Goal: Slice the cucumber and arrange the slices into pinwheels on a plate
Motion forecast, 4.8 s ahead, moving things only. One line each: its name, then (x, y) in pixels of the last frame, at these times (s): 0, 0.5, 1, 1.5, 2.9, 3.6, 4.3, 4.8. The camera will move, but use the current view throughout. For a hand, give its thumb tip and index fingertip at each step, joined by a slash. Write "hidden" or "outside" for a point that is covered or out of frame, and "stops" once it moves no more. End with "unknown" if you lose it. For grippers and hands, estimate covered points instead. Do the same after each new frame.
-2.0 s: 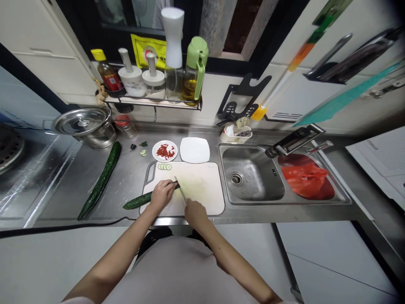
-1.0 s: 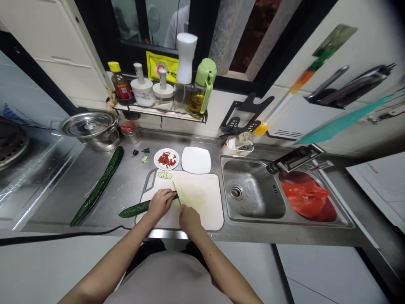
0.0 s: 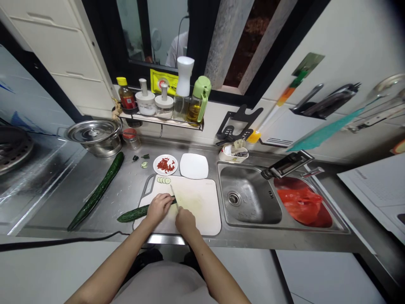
kitchen cleaver with black handle: (176, 202) (179, 208) (176, 202) (176, 200) (186, 210) (191, 212) (196, 207) (196, 205)
thin cucumber slice: hidden hidden hidden hidden (177, 197) (173, 188) (170, 180) (170, 181)
left hand: (172, 201)/(175, 199) (172, 200)/(175, 200) (171, 201)/(175, 199) (171, 201)/(175, 199) (175, 197)/(178, 193) (180, 195)/(181, 195) (168, 179)/(170, 178) (169, 180)/(168, 179)
right hand: (181, 214)/(179, 213) (184, 221)/(182, 219) (182, 214)/(180, 213) (181, 212)/(179, 211) (188, 220)/(189, 205) (193, 220)/(196, 208) (200, 218)/(204, 208) (199, 216)/(203, 208)

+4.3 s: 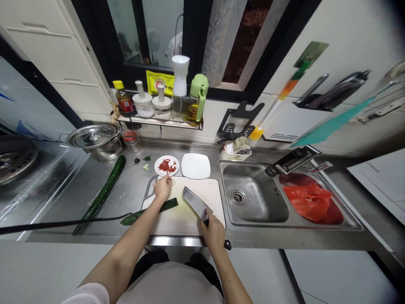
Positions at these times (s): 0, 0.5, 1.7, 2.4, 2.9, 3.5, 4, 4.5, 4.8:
kitchen cleaver with black handle: (199, 208) (199, 206) (191, 204) (182, 206) (181, 208) (183, 213) (180, 207) stops
left hand: (170, 181)/(172, 180) (170, 181)/(170, 181) (172, 205)/(175, 201) stops
right hand: (203, 219)/(207, 209) (203, 217)/(206, 208) (194, 213)/(191, 215) (188, 218)/(186, 217) (188, 223)/(185, 221) (190, 228)/(187, 225) (188, 223)/(184, 221) stops

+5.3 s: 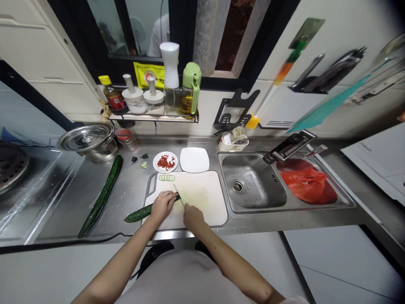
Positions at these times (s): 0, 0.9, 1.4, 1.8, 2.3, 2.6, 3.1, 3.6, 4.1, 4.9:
kitchen cleaver with black handle: (180, 199) (180, 197) (181, 201) (180, 197) (179, 196) (182, 203) (189, 200) (190, 201) (196, 205) (199, 199)
thin cucumber slice: hidden hidden hidden hidden hidden hidden (185, 191) (183, 190) (179, 185) (174, 179)
left hand: (175, 197)/(178, 195) (175, 198)/(178, 196) (175, 198)/(178, 196) (175, 197)/(178, 195) (175, 198)/(178, 196) (175, 199)/(178, 197) (174, 201)/(177, 196) (174, 195)/(174, 189) (186, 193)/(187, 192) (173, 178)/(174, 176)
right hand: (189, 212)/(185, 210) (187, 211)/(184, 208) (190, 217)/(187, 214) (187, 211)/(184, 209) (186, 209)/(183, 206) (190, 217)/(187, 214) (194, 214)/(194, 204) (196, 215)/(193, 202) (200, 217)/(195, 203) (204, 213)/(203, 201)

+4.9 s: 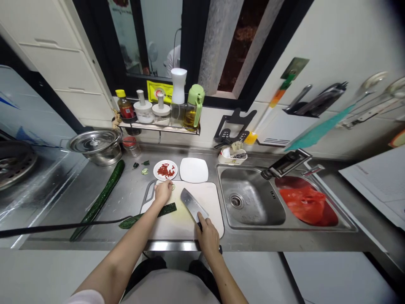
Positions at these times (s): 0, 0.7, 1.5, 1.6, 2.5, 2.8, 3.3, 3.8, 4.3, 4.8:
kitchen cleaver with black handle: (196, 209) (195, 209) (192, 206) (191, 206) (182, 206) (179, 207) (179, 208) (180, 211) (177, 205) (177, 206)
left hand: (171, 186)/(172, 184) (171, 184)/(172, 184) (165, 205)/(167, 204) (168, 207)/(169, 204) (169, 207)/(173, 202) stops
right hand: (199, 224)/(199, 211) (199, 223)/(199, 212) (198, 218)/(194, 218) (195, 218)/(193, 219) (187, 217)/(187, 218) (186, 219)/(185, 219) (187, 222)/(186, 222) (188, 225)/(186, 224) (185, 219)/(182, 218) (185, 219)/(182, 218)

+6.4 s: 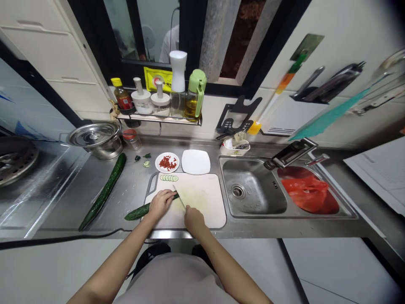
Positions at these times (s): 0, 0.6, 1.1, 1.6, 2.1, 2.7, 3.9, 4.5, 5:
kitchen cleaver with black handle: (181, 200) (180, 199) (181, 199) (184, 205) (185, 203) (190, 197) (203, 201) (203, 199) (200, 198)
thin cucumber slice: hidden hidden hidden hidden hidden (188, 189) (178, 181) stops
left hand: (172, 196)/(177, 194) (172, 196)/(177, 194) (172, 196)/(177, 194) (173, 197)/(177, 195) (173, 198)/(177, 193) (172, 191)/(174, 188) (175, 180)/(176, 180) (176, 178)/(176, 178) (172, 176)/(173, 175)
right hand: (190, 214)/(187, 212) (188, 212)/(185, 210) (190, 212)/(187, 211) (193, 217)/(190, 215) (192, 215)/(191, 215) (195, 213)/(194, 200) (208, 216)/(207, 205) stops

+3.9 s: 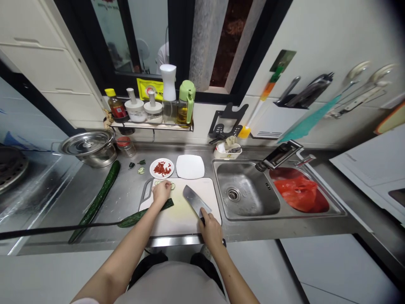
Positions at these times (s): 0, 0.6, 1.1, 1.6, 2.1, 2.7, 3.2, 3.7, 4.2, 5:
kitchen cleaver with black handle: (198, 205) (198, 203) (195, 202) (191, 201) (185, 200) (176, 204) (178, 210) (177, 208) (176, 206) (174, 203)
left hand: (170, 185)/(171, 185) (170, 183)/(171, 183) (167, 182)/(167, 180) (156, 194)/(157, 193) (169, 203)/(170, 202) stops
right hand: (203, 220)/(202, 209) (202, 219)/(202, 208) (201, 218)/(200, 207) (198, 216)/(196, 207) (191, 213)/(191, 212) (183, 217)/(182, 216) (185, 225)/(184, 224) (184, 224)/(182, 222) (184, 222)/(181, 220) (182, 218)/(179, 217)

